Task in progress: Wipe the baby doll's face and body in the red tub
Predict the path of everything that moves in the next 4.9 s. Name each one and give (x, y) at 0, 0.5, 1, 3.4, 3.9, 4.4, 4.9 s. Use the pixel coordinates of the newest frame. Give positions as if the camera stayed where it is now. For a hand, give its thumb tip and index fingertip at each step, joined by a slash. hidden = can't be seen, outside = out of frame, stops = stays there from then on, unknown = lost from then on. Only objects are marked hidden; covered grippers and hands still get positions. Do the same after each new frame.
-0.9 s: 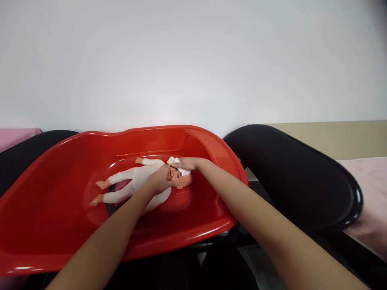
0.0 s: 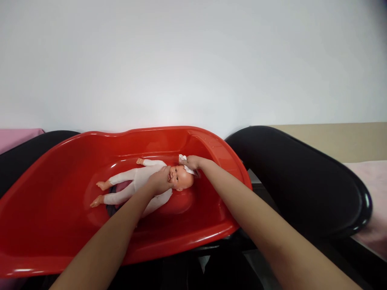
white patterned washcloth: (186, 164) (177, 162) (176, 171) (170, 171) (177, 170) (172, 169) (183, 174)
baby doll with white body: (147, 180) (142, 181) (140, 182) stops
left hand: (174, 184)/(172, 175) (168, 181)/(165, 173) (170, 182)/(167, 172) (171, 181)/(167, 169) (166, 178)/(164, 172) stops
right hand: (176, 160)/(183, 169) (174, 146)/(171, 163) (177, 183)/(170, 161) (178, 181)/(166, 163) (174, 181)/(175, 165) (181, 178)/(166, 161) (174, 181)/(181, 178)

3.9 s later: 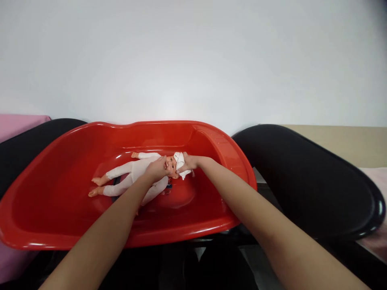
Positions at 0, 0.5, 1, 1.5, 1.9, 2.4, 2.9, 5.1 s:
white patterned washcloth: (181, 164) (175, 163) (187, 169) (181, 181) (184, 181) (184, 181) (184, 180) (182, 178)
left hand: (170, 172)/(168, 165) (170, 170)/(168, 164) (169, 169)/(168, 164) (171, 166)/(168, 163) (171, 166)/(168, 164) (171, 166)/(168, 162) (172, 166)/(169, 162) (167, 164)/(170, 156)
right hand: (178, 175)/(179, 159) (184, 172)/(170, 154) (177, 174)/(184, 172) (171, 179)/(178, 183) (174, 182)/(183, 181) (179, 187)/(184, 181) (179, 186)/(182, 181) (179, 184)/(181, 182)

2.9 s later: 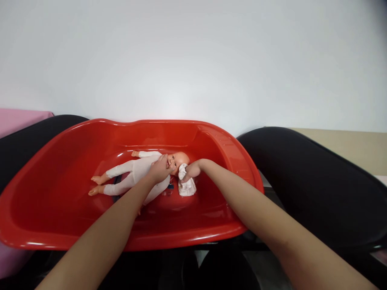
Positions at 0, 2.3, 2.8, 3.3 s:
white patterned washcloth: (186, 181) (185, 179) (175, 159) (159, 151)
left hand: (174, 166)/(171, 162) (169, 165)/(172, 156) (178, 165)/(178, 153) (161, 154)/(160, 145)

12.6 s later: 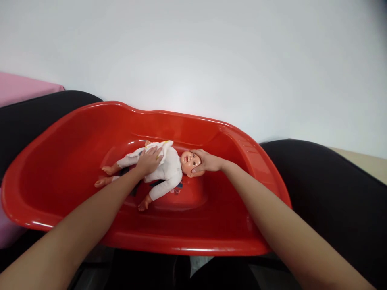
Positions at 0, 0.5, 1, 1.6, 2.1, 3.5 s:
white patterned washcloth: (151, 151) (159, 153) (167, 155) (136, 149) (167, 151) (165, 155)

